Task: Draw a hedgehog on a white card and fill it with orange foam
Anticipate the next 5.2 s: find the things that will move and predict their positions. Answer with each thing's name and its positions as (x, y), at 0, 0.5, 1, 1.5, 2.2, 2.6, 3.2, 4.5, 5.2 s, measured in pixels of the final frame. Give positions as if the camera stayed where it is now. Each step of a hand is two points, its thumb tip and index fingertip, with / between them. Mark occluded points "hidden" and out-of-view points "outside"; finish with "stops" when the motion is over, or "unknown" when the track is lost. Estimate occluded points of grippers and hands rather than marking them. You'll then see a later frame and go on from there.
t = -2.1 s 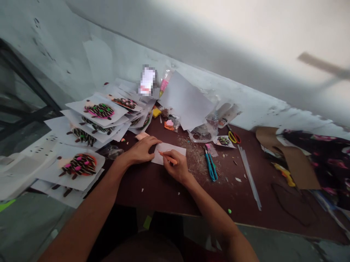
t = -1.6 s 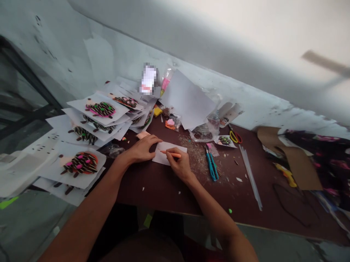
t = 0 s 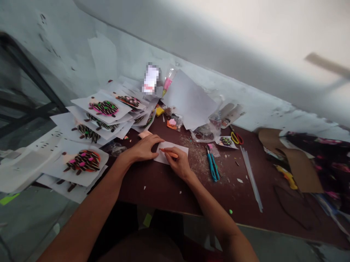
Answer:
orange marker pen: (170, 153) (171, 154) (174, 155) (179, 156) (189, 154) (190, 152) (190, 153) (187, 152) (170, 153)
right hand: (166, 153)/(161, 151) (167, 154)/(162, 152) (169, 155)/(166, 156) (175, 156)/(171, 160) (186, 156)/(180, 158) (188, 154)/(183, 157) (188, 154)/(183, 157) (184, 150)/(180, 155) (166, 152)/(162, 150)

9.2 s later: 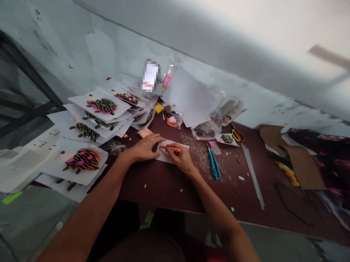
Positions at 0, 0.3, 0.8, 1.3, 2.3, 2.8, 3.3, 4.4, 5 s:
orange marker pen: (172, 148) (174, 149) (172, 148) (173, 148) (179, 148) (177, 149) (179, 148) (170, 149) (187, 146)
right hand: (167, 149)/(164, 148) (169, 149)/(167, 150) (167, 148)/(164, 148) (168, 148)/(166, 149) (175, 147)/(171, 149) (173, 148)/(170, 150) (174, 148)/(172, 149) (166, 149)/(163, 148) (182, 145)/(180, 151)

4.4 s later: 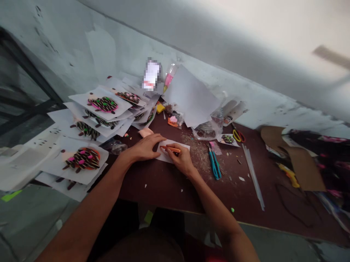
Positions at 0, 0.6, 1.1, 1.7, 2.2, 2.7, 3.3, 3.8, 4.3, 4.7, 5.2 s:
orange marker pen: (171, 149) (188, 146) (188, 144) (190, 148) (185, 149) (183, 150) stops
left hand: (157, 152)/(166, 140) (157, 151)/(168, 140) (163, 140)/(166, 139) (164, 139)/(165, 139) (166, 139)/(169, 141) (166, 140)/(170, 141) (166, 141)/(169, 142) (166, 141)/(169, 141) (165, 140)/(169, 141) (167, 140)/(169, 141) (163, 152)/(170, 143)
right hand: (167, 149)/(164, 148) (183, 145)/(181, 151) (185, 139)/(181, 150) (185, 144)/(184, 151) (180, 146)/(179, 151) (178, 147)/(177, 150) (178, 148)/(178, 152) (179, 149)/(178, 152) (177, 148)/(174, 150) stops

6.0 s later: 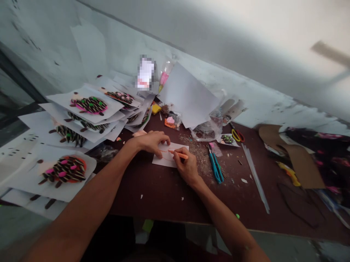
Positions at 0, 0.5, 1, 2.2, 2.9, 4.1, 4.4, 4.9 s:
orange marker pen: (180, 154) (179, 154) (180, 155) (180, 156) (178, 158) (180, 164) stops
right hand: (174, 152)/(172, 155) (174, 153)/(171, 153) (175, 153)/(174, 158) (175, 153)/(175, 159) (174, 155)/(173, 162) (175, 161)/(176, 168) stops

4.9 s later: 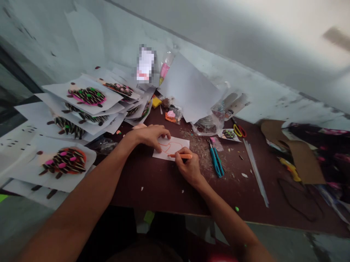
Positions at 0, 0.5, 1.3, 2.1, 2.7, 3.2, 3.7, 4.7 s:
orange marker pen: (181, 156) (181, 156) (181, 156) (189, 153) (186, 155) stops
right hand: (176, 153)/(177, 159) (177, 153)/(176, 160) (176, 153)/(176, 160) (184, 150)/(184, 157) (181, 152)/(183, 159) stops

